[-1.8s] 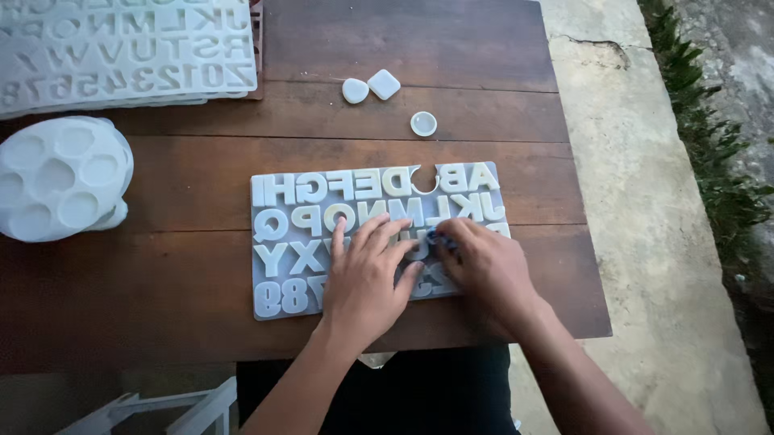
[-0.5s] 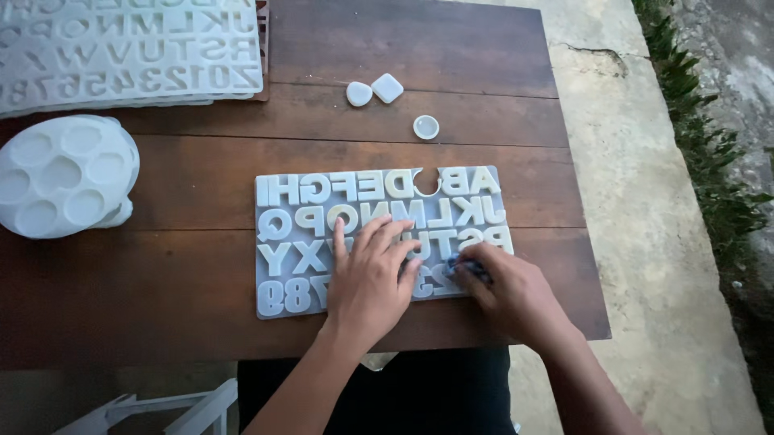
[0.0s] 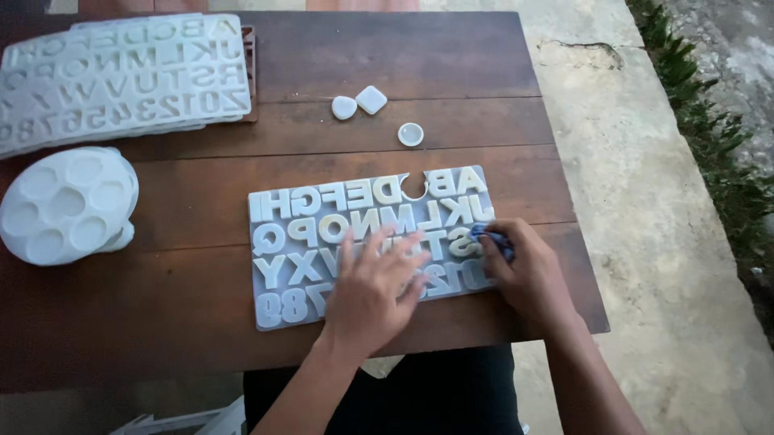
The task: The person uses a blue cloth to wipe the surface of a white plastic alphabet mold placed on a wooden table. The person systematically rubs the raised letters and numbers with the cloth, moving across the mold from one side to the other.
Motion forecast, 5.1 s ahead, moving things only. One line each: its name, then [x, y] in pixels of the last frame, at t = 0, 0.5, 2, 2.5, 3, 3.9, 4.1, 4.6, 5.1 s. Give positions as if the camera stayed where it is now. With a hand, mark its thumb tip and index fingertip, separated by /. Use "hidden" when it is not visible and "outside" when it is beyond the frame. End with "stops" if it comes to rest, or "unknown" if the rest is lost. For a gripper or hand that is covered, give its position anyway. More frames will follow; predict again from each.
white alphabet mold with a notch in its edge: [374, 245] [387, 240] [385, 238] [388, 235] [386, 243] stops
small blue cloth: [493, 239] [466, 232] [487, 228] [469, 240] [532, 222] [491, 213] [486, 225] [484, 222] [474, 221]
left hand: [429, 276]/[428, 256] [462, 301]/[451, 256] [459, 295]/[450, 253] [462, 293]/[452, 251] [455, 297]/[449, 253] [479, 268]/[462, 228] [478, 269]/[463, 226] [477, 268]/[462, 227] [477, 267]/[466, 222]
right hand: [481, 242]/[485, 228] [458, 236]/[463, 220] [480, 231]/[483, 214] [466, 247]/[470, 226] [525, 221]/[530, 217] [484, 218]/[485, 206] [480, 232]/[481, 220] [478, 229]/[478, 214] [467, 225]/[471, 210]

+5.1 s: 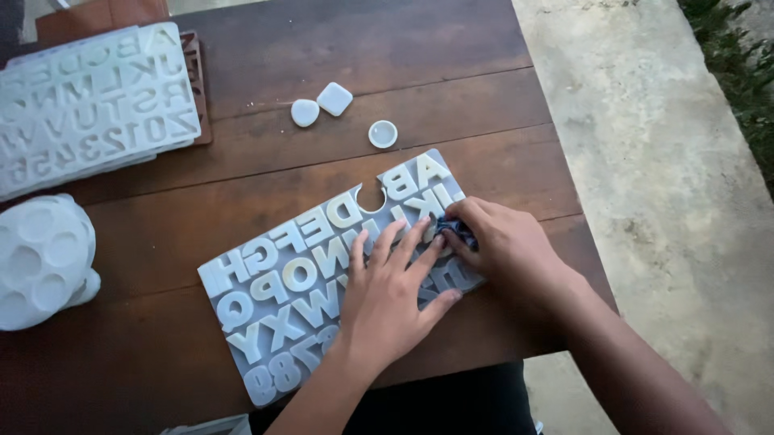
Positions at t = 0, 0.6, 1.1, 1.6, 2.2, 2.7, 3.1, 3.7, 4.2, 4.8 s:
white alphabet mold with a notch in its edge: [348, 269] [356, 261] [359, 265] [357, 268] [348, 282] [346, 267] [352, 242] [356, 238] stops
small blue cloth: [455, 230] [480, 216] [499, 233] [503, 239] [384, 323] [413, 253] [355, 298] [296, 313] stops
left hand: [457, 290]/[442, 237] [461, 284]/[446, 234] [461, 286]/[445, 237] [455, 283]/[446, 237] [284, 360]/[267, 322] [283, 384]/[268, 338] [312, 351]/[289, 303] [308, 349]/[285, 301] [305, 352]/[284, 303] [301, 351]/[284, 305]
right hand: [447, 236]/[451, 218] [472, 217]/[476, 209] [489, 237]/[504, 239] [490, 245]/[498, 236] [388, 335]/[382, 316] [415, 255]/[420, 240] [352, 301]/[345, 289] [305, 318]/[300, 305] [315, 320]/[306, 311] [306, 323]/[306, 312]

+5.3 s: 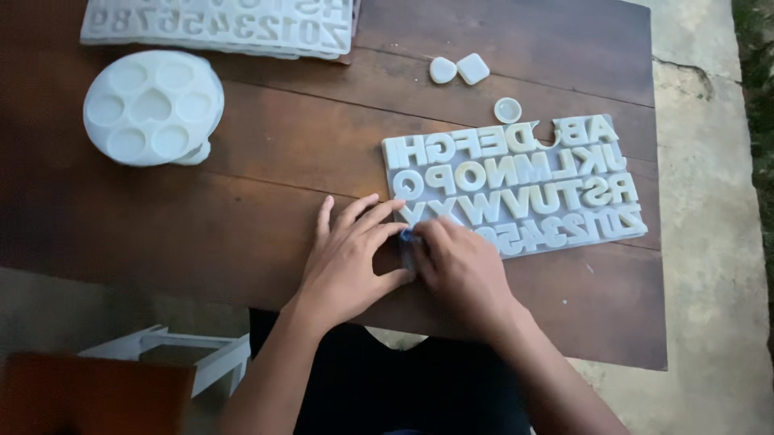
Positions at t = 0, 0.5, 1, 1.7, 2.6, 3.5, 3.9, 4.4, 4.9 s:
small blue cloth: [410, 237] [421, 234] [410, 239] [490, 265] [430, 251] [438, 250] [437, 236] [435, 236] [445, 230]
left hand: [413, 273]/[403, 231] [415, 274]/[407, 230] [419, 275]/[408, 231] [433, 262]/[421, 227] [426, 267]/[423, 236] [435, 269]/[428, 236] stops
right hand: [413, 248]/[419, 234] [424, 250]/[427, 233] [410, 254]/[422, 242] [480, 276]/[491, 256] [434, 270]/[436, 250] [450, 265]/[449, 258] [442, 249]/[452, 243] [440, 249]/[444, 242] [447, 246]/[451, 230]

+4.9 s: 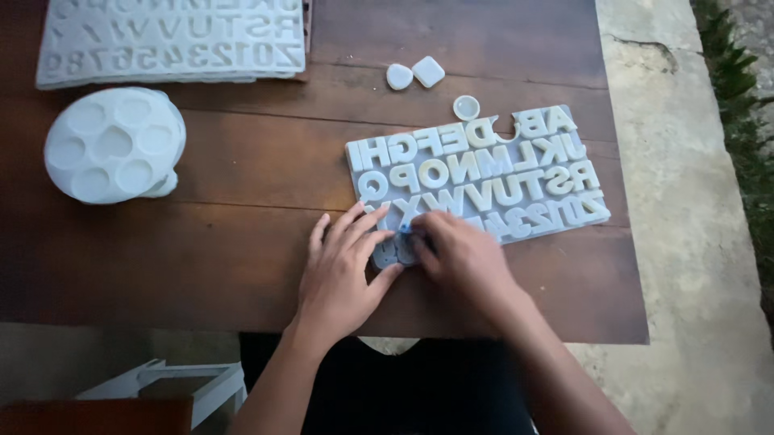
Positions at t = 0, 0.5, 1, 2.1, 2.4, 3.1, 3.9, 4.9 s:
white alphabet mold with a notch in its edge: [479, 185] [477, 184] [482, 188] [483, 187] [478, 188] [477, 191] [494, 184] [496, 189]
small blue cloth: [411, 231] [441, 237] [442, 223] [431, 226] [442, 226] [503, 255] [467, 222] [467, 226]
left hand: [401, 266]/[392, 237] [410, 264]/[404, 231] [410, 263]/[405, 237] [411, 264]/[402, 244] [409, 264]/[401, 246] [405, 267]/[397, 250] [450, 258]/[434, 231] [453, 260]/[437, 232]
right hand: [414, 246]/[417, 231] [441, 248]/[443, 232] [456, 235]/[460, 223] [435, 236]/[437, 220] [453, 238]/[457, 223] [500, 267]/[499, 242] [471, 238]/[477, 222] [470, 237]/[472, 215]

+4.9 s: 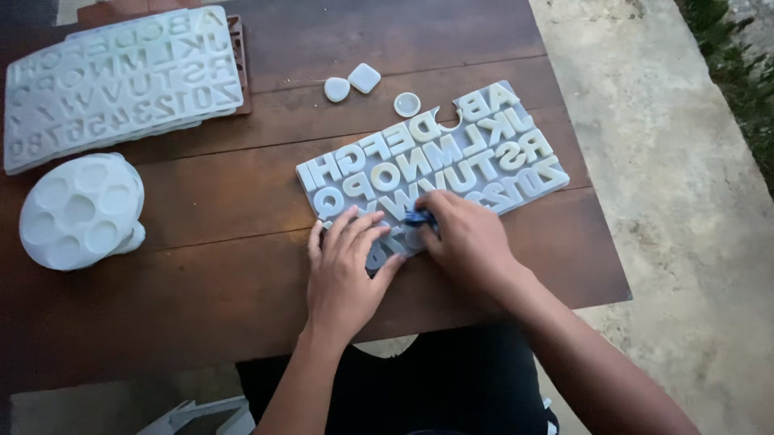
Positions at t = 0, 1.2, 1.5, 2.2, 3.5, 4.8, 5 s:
small blue cloth: [420, 219] [418, 242] [411, 247] [456, 243] [430, 223] [445, 236] [443, 222]
left hand: [405, 255]/[388, 232] [404, 257]/[388, 232] [404, 259]/[391, 234] [429, 258]/[419, 234] stops
right hand: [424, 229]/[422, 208] [416, 251]/[417, 235] [415, 257]/[420, 242] [463, 257]/[456, 241] [432, 232]/[435, 211] [443, 245]/[448, 235] [440, 228]/[446, 217]

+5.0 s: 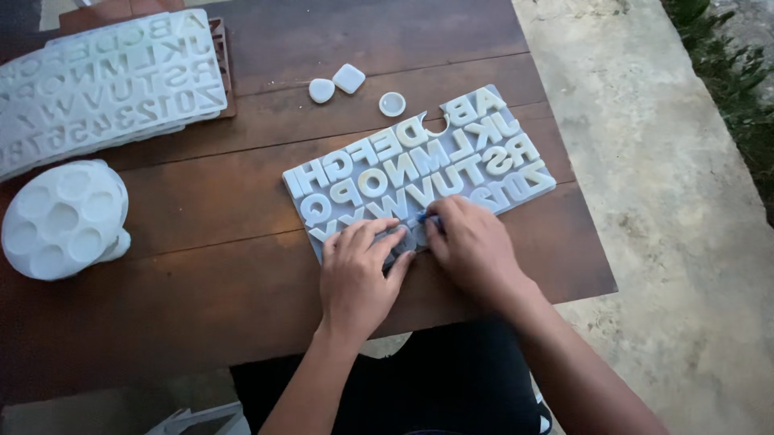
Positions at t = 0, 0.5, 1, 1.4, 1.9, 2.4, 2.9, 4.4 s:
small blue cloth: [431, 220] [443, 225] [441, 234] [442, 241] [451, 210] [456, 234] [460, 228] [464, 206]
left hand: [413, 251]/[404, 233] [413, 254]/[403, 233] [412, 253]/[402, 234] [412, 253]/[402, 233] [427, 248]/[414, 219] [423, 245]/[411, 221] [424, 245]/[412, 221] [443, 238]/[437, 214]
right hand: [427, 225]/[434, 215] [442, 238]/[447, 222] [446, 246]/[445, 231] [444, 254]/[448, 235] [449, 214]/[451, 201] [453, 240]/[453, 226] [459, 236]/[458, 222] [459, 214]/[462, 199]

